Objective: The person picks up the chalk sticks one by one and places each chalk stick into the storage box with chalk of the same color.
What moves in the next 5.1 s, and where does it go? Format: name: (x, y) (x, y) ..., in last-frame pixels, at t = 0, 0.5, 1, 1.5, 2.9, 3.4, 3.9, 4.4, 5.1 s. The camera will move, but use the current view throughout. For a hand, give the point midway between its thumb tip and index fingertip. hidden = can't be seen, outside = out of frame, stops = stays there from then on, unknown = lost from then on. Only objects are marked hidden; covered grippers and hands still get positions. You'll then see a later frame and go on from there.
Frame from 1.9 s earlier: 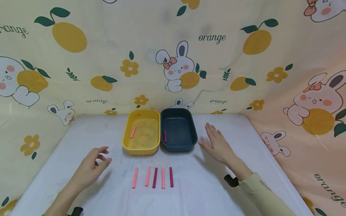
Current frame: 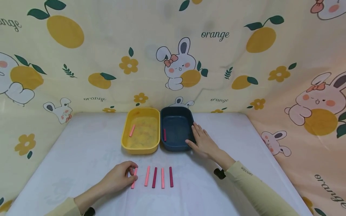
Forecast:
pink chalk stick: (135, 178) (132, 179) (133, 177) (136, 164) (141, 129) (139, 128) (137, 130) stops
left hand: (141, 174) (138, 175) (139, 170) (141, 157) (145, 122) (143, 122) stops

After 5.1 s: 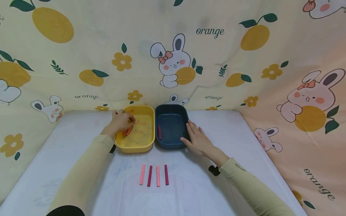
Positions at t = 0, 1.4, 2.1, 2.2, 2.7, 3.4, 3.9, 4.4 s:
pink chalk stick: (142, 175) (142, 175) (143, 175) (143, 175) (144, 175) (143, 174) (144, 170) (143, 161)
left hand: (138, 123) (146, 158) (150, 174) (151, 174) (152, 173) (151, 173) (151, 168) (149, 157)

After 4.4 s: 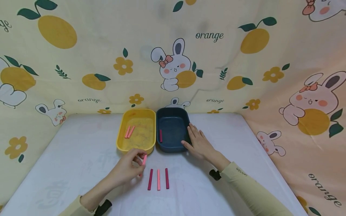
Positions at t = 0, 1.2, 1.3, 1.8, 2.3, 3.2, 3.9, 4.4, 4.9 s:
pink chalk stick: (144, 164) (138, 132) (138, 131) (136, 129) (137, 132) (136, 131) stops
left hand: (150, 160) (143, 127) (142, 126) (141, 123) (142, 126) (140, 127) (140, 122) (137, 124) (152, 154)

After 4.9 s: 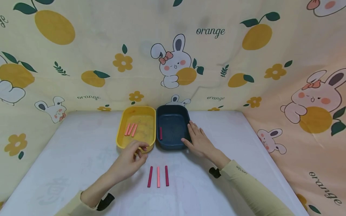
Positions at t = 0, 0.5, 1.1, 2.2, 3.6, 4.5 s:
dark red chalk stick: (150, 177) (150, 177) (150, 176) (150, 174) (151, 152) (163, 125)
left hand: (152, 152) (156, 170) (158, 175) (156, 174) (157, 146) (165, 118)

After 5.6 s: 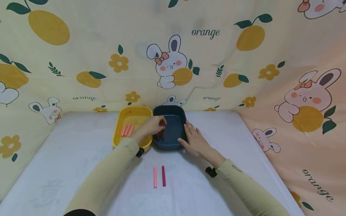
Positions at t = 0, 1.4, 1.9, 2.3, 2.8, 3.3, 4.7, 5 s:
left hand: (168, 126) (167, 127) (169, 122) (169, 122) (163, 142) (160, 165) (163, 175) (163, 174)

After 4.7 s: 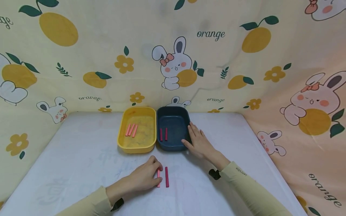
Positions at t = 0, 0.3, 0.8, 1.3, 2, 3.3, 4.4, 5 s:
pink chalk stick: (158, 178) (157, 177) (157, 173) (157, 164) (154, 141) (141, 130) stops
left hand: (166, 176) (166, 175) (165, 170) (164, 160) (159, 135) (147, 124) stops

